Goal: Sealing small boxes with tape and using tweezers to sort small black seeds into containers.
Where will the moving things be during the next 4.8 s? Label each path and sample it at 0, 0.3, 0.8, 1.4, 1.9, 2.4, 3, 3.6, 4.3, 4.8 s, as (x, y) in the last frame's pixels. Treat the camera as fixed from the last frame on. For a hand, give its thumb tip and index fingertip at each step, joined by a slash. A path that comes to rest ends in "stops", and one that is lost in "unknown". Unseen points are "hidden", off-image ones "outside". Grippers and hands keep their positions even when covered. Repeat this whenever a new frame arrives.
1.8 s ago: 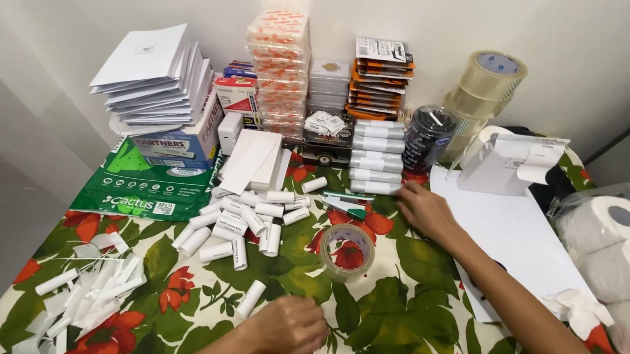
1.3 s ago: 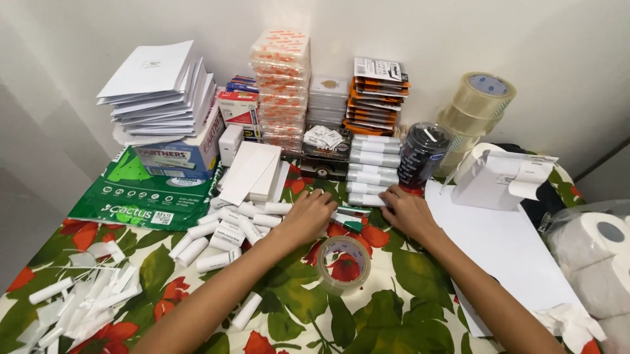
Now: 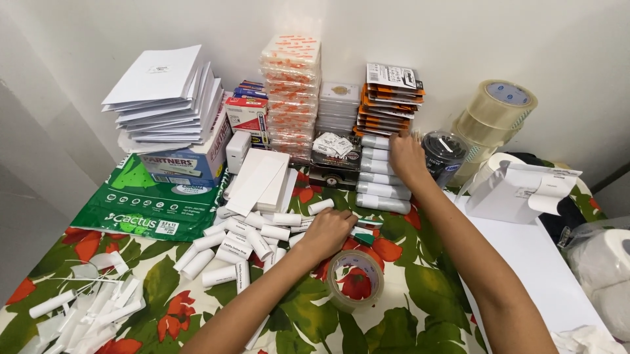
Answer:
gray wrapped roll with white label: (383, 204) (383, 204) (379, 202) (379, 208) (380, 212) (385, 133) (385, 131) (390, 133) stops
gray wrapped roll with white label: (382, 191) (382, 191) (382, 191) (382, 191) (382, 191) (382, 191) (382, 191) (377, 198) (381, 186) (384, 156)
right hand: (398, 151)/(395, 144) (382, 186)/(384, 183) (390, 213)/(391, 204) (388, 216)/(389, 208) (388, 220)/(388, 209) (392, 141)/(392, 130) (392, 140)/(391, 126) (384, 211)/(382, 198) (391, 199)/(391, 188) (392, 163)/(392, 156)

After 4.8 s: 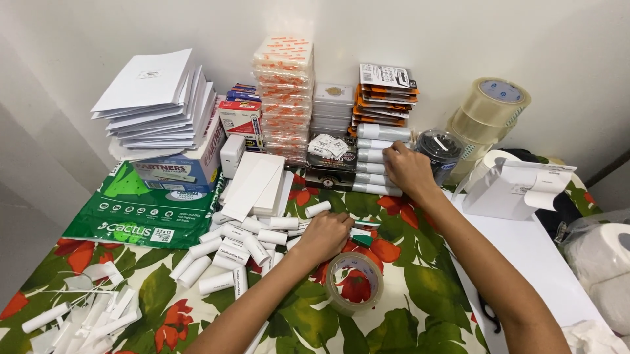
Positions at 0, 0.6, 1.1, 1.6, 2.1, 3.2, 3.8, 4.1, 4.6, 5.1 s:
green and white stapler: (361, 233) (361, 233) (360, 232) (356, 227) (371, 206) (379, 206) stops
curled white printed label: (318, 208) (318, 208) (318, 208) (318, 208) (318, 208) (325, 214) (364, 231) (370, 246) (375, 254) (397, 241)
left hand: (346, 236)/(348, 227) (345, 235)/(349, 227) (346, 238)/(350, 227) (337, 244)/(339, 235) (307, 270)/(310, 262) (313, 235)/(319, 227) (354, 264)/(359, 226) (359, 278)/(368, 236) (364, 285)/(371, 245) (381, 276)/(385, 230)
right hand: (388, 163)/(387, 156) (390, 166)/(387, 153) (371, 248)/(369, 227) (368, 244)/(367, 219) (382, 223)/(380, 200) (327, 215)/(332, 214) (378, 250)/(383, 247) (382, 267)/(384, 258) (387, 276)/(388, 263) (408, 237)/(407, 228)

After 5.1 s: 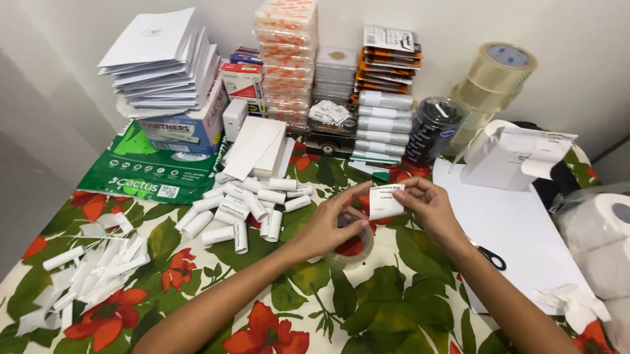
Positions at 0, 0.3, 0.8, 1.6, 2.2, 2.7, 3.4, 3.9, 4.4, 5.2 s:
curled white printed label: (387, 201) (391, 204) (392, 243) stops
clear packing tape roll: (348, 242) (350, 240) (349, 240) (352, 188) stops
clear jar of black pens: (432, 132) (432, 132) (432, 132) (432, 132) (436, 129) (436, 127) (427, 153) (356, 238) (350, 239) (350, 235)
clear plastic jar lid: (441, 111) (441, 111) (441, 111) (441, 111) (443, 110) (441, 113) (440, 132) (360, 227) (353, 231) (352, 230)
left hand: (365, 226)/(371, 184) (361, 232)/(371, 195) (353, 276)/(354, 244) (354, 212)/(351, 201) (433, 146)/(411, 112) (443, 139)/(416, 97) (424, 171)/(413, 122) (339, 277)/(330, 229) (367, 287)/(322, 206) (366, 271)/(347, 212)
right hand: (395, 194)/(396, 186) (399, 198)/(400, 191) (395, 238)/(392, 232) (422, 196)/(420, 183) (426, 135)/(485, 114) (436, 141)/(472, 118) (413, 175)/(468, 135) (353, 276)/(382, 216) (337, 281)/(328, 210) (333, 261)/(322, 221)

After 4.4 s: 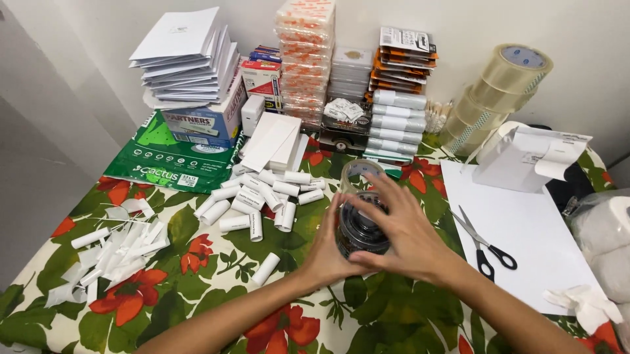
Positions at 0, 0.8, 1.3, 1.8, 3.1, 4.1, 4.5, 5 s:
clear jar of black pens: (362, 227) (361, 224) (364, 230) (362, 233) (372, 256) (370, 246) stops
clear plastic jar lid: (366, 216) (365, 216) (366, 224) (365, 229) (424, 196) (403, 213) stops
left hand: (378, 269)/(336, 193) (378, 256)/(360, 200) (375, 262)/(366, 210) (379, 264)/(362, 205) (372, 293)/(364, 218) (374, 281)/(355, 208) stops
right hand: (350, 261)/(344, 195) (347, 244)/(337, 206) (349, 254)/(336, 222) (343, 253)/(339, 209) (431, 172)/(410, 181) (400, 228)/(398, 221) (389, 241)/(386, 232) (389, 240)/(381, 230)

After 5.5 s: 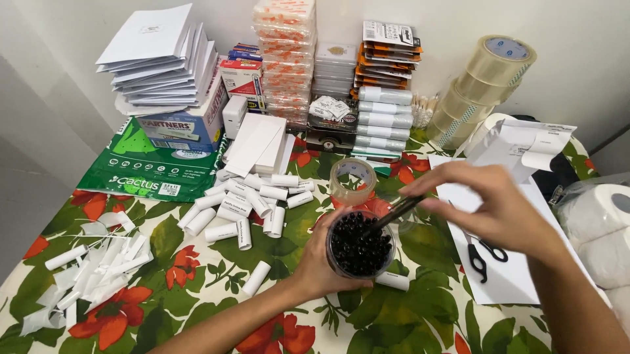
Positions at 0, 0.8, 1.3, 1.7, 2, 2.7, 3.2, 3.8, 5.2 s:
clear jar of black pens: (359, 245) (350, 230) (348, 232) (352, 238) (357, 245) (359, 248) (358, 247) (357, 243) (354, 241)
black pen: (394, 213) (408, 240) (407, 249) stops
black pen: hidden hidden hidden hidden hidden (372, 231) (400, 214) (442, 210) (432, 201)
left hand: (370, 285)/(345, 210) (365, 269)/(332, 196) (362, 270)/(328, 199) (367, 280)/(334, 203) (369, 281)/(338, 209) (370, 286)/(342, 213) (368, 285)/(339, 211) (369, 282)/(340, 210) (367, 279)/(336, 208)
right hand: (422, 208)/(410, 196) (433, 248)/(430, 237) (428, 248)/(424, 239) (376, 224)/(370, 223) (372, 225)/(367, 226) (372, 232)/(374, 233) (426, 212)/(419, 203) (484, 186)/(481, 193) (477, 198)/(476, 188)

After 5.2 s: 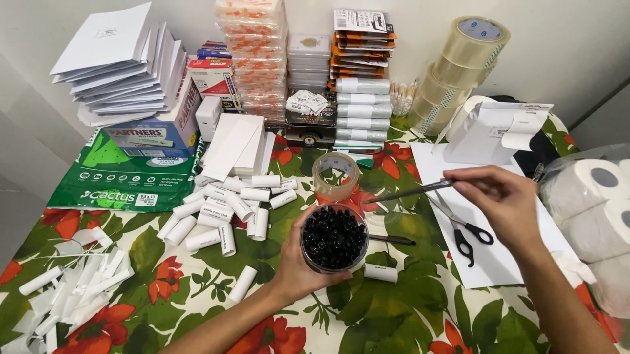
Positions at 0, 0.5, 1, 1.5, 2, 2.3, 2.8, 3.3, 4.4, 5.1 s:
black pen: (409, 192) (391, 226) (387, 236) stops
black pen: hidden hidden hidden hidden hidden hidden (344, 220) (371, 195) (450, 183) (384, 204)
right hand: (453, 185)/(452, 175) (408, 233)/(401, 226) (387, 220)/(382, 217) (356, 223)/(354, 216) (339, 219)/(340, 209) (342, 224)/(344, 216) (346, 228)/(345, 222) (414, 183)/(407, 176) (456, 157)/(448, 148) (376, 195)/(362, 195)

